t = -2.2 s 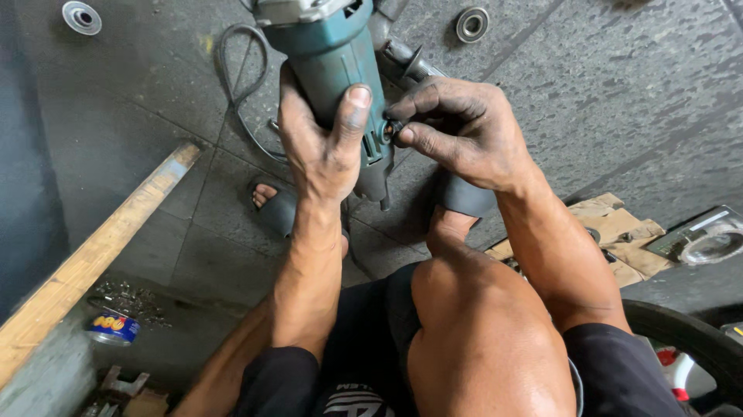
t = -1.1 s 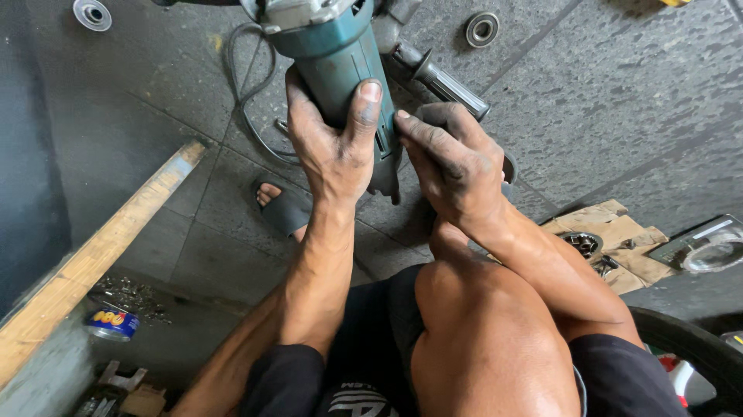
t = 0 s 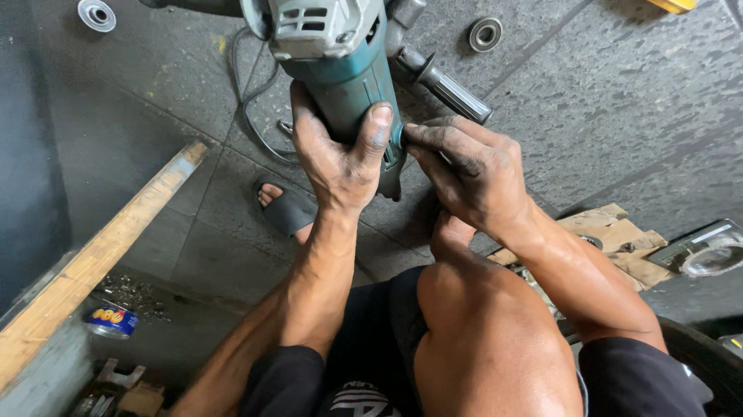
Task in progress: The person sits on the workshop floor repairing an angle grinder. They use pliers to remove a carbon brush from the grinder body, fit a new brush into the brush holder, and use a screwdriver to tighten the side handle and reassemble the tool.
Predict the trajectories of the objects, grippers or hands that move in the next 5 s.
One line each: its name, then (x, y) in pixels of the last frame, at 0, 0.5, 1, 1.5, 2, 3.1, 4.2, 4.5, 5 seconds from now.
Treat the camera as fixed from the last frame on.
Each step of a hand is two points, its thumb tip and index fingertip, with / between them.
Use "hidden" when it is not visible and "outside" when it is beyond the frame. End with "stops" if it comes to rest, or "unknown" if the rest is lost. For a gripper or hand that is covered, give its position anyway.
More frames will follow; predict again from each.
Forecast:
teal angle grinder: (345, 79) (349, 84) (347, 91) (296, 85) (274, 85) (305, 88) (320, 97) (319, 100) (326, 99)
small black brush cap: (403, 137) (391, 140) (379, 143) (367, 147) (343, 140) hidden hidden hidden hidden
yellow-handled screwdriver: (671, 6) (671, 6) (671, 6) outside (425, 179) (450, 180) (446, 199) (453, 199) (465, 194)
left hand: (387, 112)/(337, 74) (398, 128)/(339, 90) (393, 137)/(337, 89) (333, 134)/(295, 68) (306, 119)/(271, 63) (342, 137)/(306, 80) (356, 142)/(321, 95) (358, 144)/(321, 98) (362, 146)/(327, 102)
right hand: (412, 150)/(411, 129) (414, 156)/(420, 144) (408, 150)/(427, 165) (601, 1)/outside (464, 182)/(461, 140) (503, 172)/(522, 124) (487, 199)/(516, 150) (493, 183)/(505, 152) (489, 200)/(500, 164)

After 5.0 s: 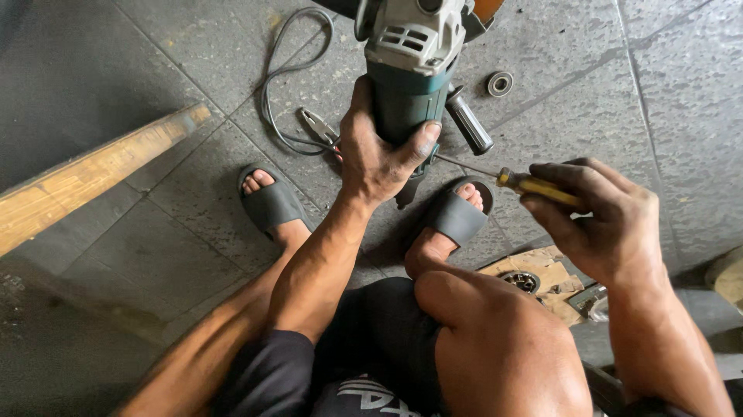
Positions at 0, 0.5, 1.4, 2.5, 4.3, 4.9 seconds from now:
teal angle grinder: (412, 83) (419, 88) (241, 105) (96, 114) (638, 91) (550, 47)
yellow-handled screwdriver: (517, 182) (517, 190) (565, 71) stops
short metal shaft with bearing: outside outside outside outside outside (273, 34)
left hand: (439, 127)/(403, 89) (445, 137)/(405, 92) (242, 164)/(285, 73) (120, 184)/(152, 98) outside (303, 13)/(277, 5)
right hand: (520, 198)/(538, 168) (506, 194)/(529, 181) (416, 60)/(425, 49) unknown

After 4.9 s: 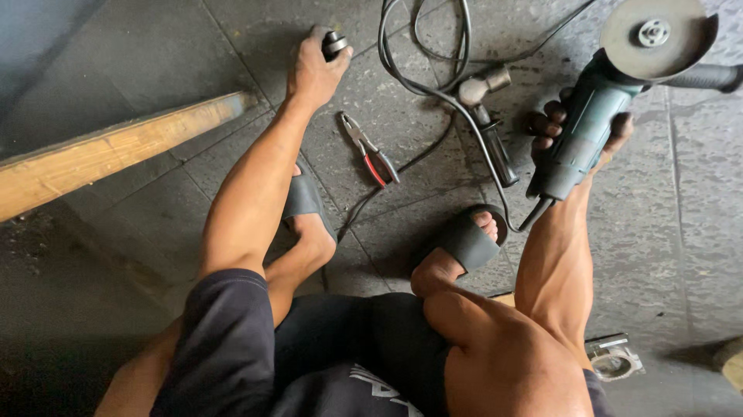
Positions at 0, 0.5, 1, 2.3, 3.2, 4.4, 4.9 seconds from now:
red-handled pliers: (369, 151) (369, 151) (369, 151) (438, 171) (435, 169) (403, 144) (438, 178)
short metal shaft with bearing: (334, 45) (342, 82) (363, 90) (380, 136) (407, 106) (390, 89) (391, 131)
left hand: (367, 32)/(344, 21) (350, 44)/(362, 57) (358, 80)/(375, 64) (378, 116)/(388, 142) (399, 107)/(400, 102) (432, 160)/(432, 161) (385, 147)/(383, 73)
right hand: (670, 87)/(570, 65) (608, 103)/(576, 81) (426, 193)/(435, 184) (452, 205)/(453, 179) (429, 206)/(430, 194) (400, 179)/(404, 151) (451, 208)/(458, 191)

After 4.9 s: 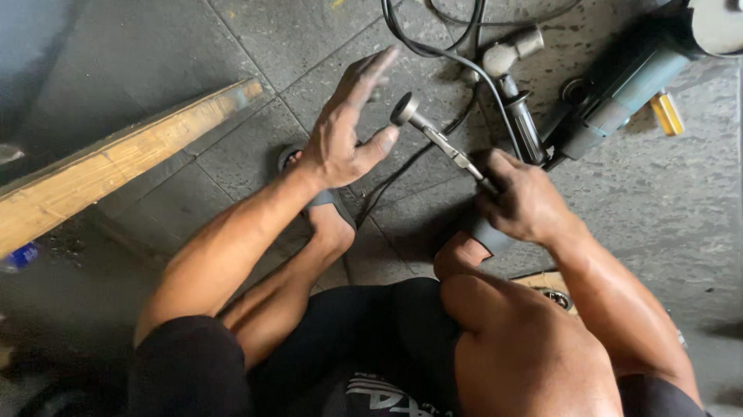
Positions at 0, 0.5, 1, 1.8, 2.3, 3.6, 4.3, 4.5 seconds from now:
red-handled pliers: (462, 161) (495, 176) (505, 174) (518, 167) (501, 180) (464, 127) (491, 133) (542, 130)
short metal shaft with bearing: (407, 111) (425, 148) (427, 161) (443, 127) (462, 127) (460, 64) (491, 59) (561, 45)
left hand: (402, 133)/(396, 48) (423, 186)/(452, 109) (427, 181)/(437, 142) (446, 131)/(453, 125) (455, 163)/(476, 107) (484, 157)/(465, 110) (619, 279)/(631, 209) (594, 227)/(545, 148)
right hand: (476, 192)/(485, 174) (523, 203)/(518, 180) (556, 199)/(545, 172) (542, 204)/(528, 183) (505, 214)/(498, 202) (433, 172)/(461, 138) (457, 188)/(474, 146) (484, 176)/(520, 140)

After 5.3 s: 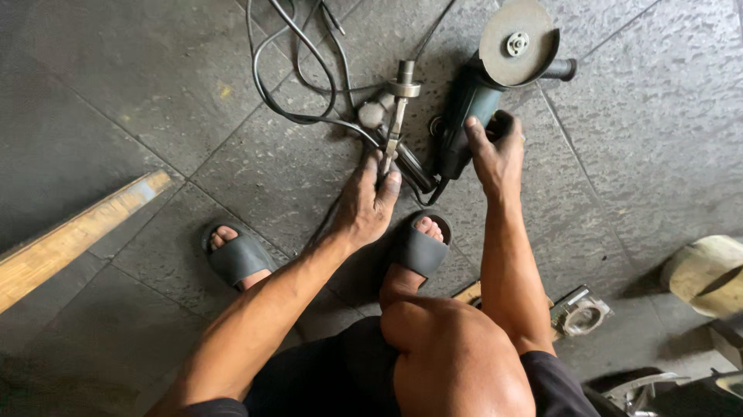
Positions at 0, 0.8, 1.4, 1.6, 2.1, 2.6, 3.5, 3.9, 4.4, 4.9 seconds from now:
teal angle grinder: (478, 98) (500, 95) (531, 112) (524, 107) (513, 121) (519, 128) (499, 112) (517, 120) (514, 121) (508, 128)
red-handled pliers: (392, 141) (416, 148) (416, 146) (428, 150) (424, 143) (426, 151) (408, 149) (330, 166) (274, 172) (277, 162)
short metal shaft with bearing: (404, 83) (441, 91) (448, 83) (468, 94) (458, 90) (459, 94) (433, 100) (311, 121) (264, 119) (261, 120)
left hand: (399, 168)/(396, 146) (441, 186)/(411, 148) (413, 185)/(400, 147) (408, 189)/(397, 149) (411, 182)/(396, 150) (427, 186)/(411, 160) (413, 167)/(398, 135) (381, 157)/(355, 141) (318, 143)/(277, 125) (440, 147)/(408, 126)
right hand: (465, 100)/(491, 87) (525, 67)/(488, 45) (549, 117)/(520, 79) (546, 115)/(498, 78) (533, 123)/(494, 97) (547, 128)/(520, 86) (531, 97)/(504, 69) (548, 115)/(513, 86) (559, 103)/(514, 70) (543, 110)/(488, 78)

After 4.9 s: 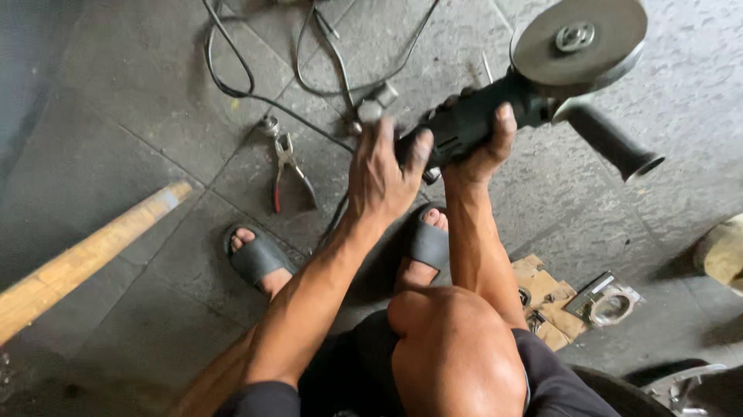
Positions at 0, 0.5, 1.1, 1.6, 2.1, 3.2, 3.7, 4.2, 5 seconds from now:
teal angle grinder: (493, 109) (487, 111) (473, 96) (488, 100) (468, 119) (336, 96) (339, 109) (341, 111) (346, 135)
yellow-handled screwdriver: (486, 65) (486, 65) (486, 65) (486, 65) (486, 65) (428, 175) (422, 182) (427, 171) (439, 167)
left hand: (429, 134)/(399, 117) (405, 132)/(377, 107) outside outside outside (332, 129)/(346, 112) (346, 150)/(341, 111) (348, 149)/(345, 121) (351, 153)/(344, 128)
right hand: (520, 86)/(468, 63) (511, 90)/(465, 63) (537, 33)/(456, 16) (547, 63)/(472, 25) (516, 67)/(430, 52) (440, 189)/(440, 162) (436, 193)/(437, 177) (461, 166)/(461, 143) (466, 179)/(481, 146)

